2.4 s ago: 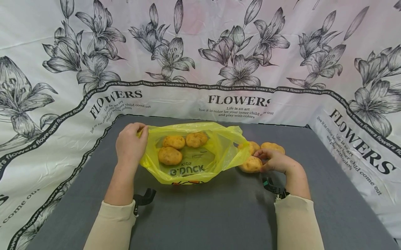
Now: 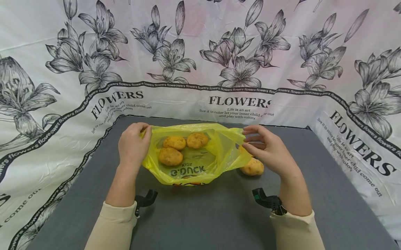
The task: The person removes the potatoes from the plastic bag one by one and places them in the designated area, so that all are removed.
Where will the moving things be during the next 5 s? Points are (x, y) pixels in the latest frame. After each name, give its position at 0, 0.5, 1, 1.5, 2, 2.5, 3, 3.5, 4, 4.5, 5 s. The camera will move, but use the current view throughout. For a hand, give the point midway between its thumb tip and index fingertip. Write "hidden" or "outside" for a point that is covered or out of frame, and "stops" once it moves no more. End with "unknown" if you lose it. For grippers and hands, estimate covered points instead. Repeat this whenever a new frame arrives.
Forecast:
large yellow potato: (170, 157) (170, 157) (170, 157) (170, 157) (170, 157) (170, 157) (171, 160) (171, 163) (176, 167) (186, 163) (202, 157)
right hand: (245, 137) (224, 144) (209, 149) (196, 154) (187, 158) (180, 160) (178, 164) (176, 164) (180, 167) (190, 162) (204, 155)

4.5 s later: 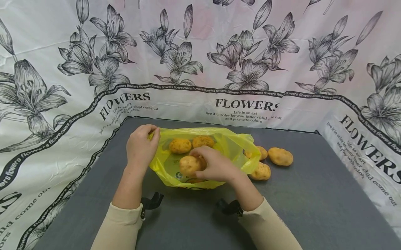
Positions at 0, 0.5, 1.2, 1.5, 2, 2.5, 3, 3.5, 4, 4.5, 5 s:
large yellow potato: (192, 165) (208, 159) (229, 158) (242, 154) (263, 150) (283, 152) (288, 161) (288, 168) (284, 169) stops
right hand: (196, 165) (210, 158) (232, 154) (245, 150) (267, 145) (288, 146) (293, 156) (293, 162) stops

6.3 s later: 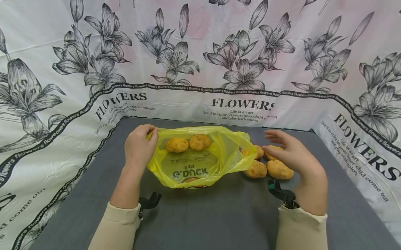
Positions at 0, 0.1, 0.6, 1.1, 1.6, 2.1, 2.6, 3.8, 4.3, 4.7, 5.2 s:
yellow potato: (200, 142) (200, 142) (200, 142) (200, 142) (200, 142) (200, 142) (200, 143) (200, 145) (200, 147) (200, 151) (201, 153)
right hand: (265, 139) (260, 139) (232, 143) (218, 147) (211, 148) (205, 149) (203, 152) (203, 152) (206, 149) (208, 151) (208, 153)

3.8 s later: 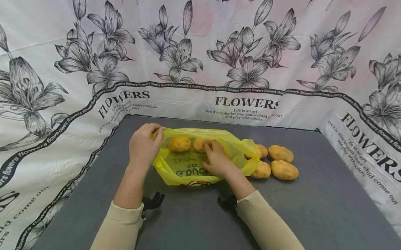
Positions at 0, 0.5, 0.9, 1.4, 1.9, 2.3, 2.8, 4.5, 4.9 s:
yellow potato: (203, 144) (203, 147) (203, 150) (203, 153) (204, 156) (206, 156) (211, 161) (262, 179) (256, 182)
right hand: (206, 151) (209, 149) (210, 151) (210, 152) (210, 156) (210, 157) (215, 162) (265, 183) (265, 185)

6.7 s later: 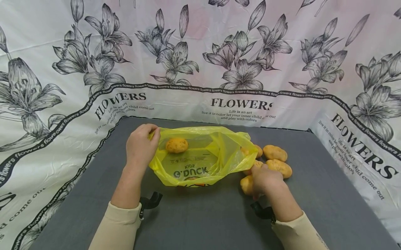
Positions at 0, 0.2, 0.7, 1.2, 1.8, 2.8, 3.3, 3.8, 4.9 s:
right hand: (257, 188) (257, 184) (256, 180) (245, 168) (227, 159) (203, 156) (194, 154) (189, 153) (184, 150)

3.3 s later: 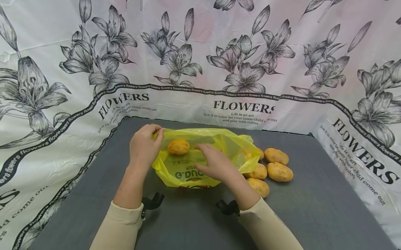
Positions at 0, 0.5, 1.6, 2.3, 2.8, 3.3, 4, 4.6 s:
yellow potato: (179, 147) (179, 147) (178, 147) (178, 152) (179, 153) (182, 155) (192, 159) (201, 162)
right hand: (196, 155) (191, 154) (186, 152) (186, 151) (184, 152) (186, 153) (199, 157) (207, 160)

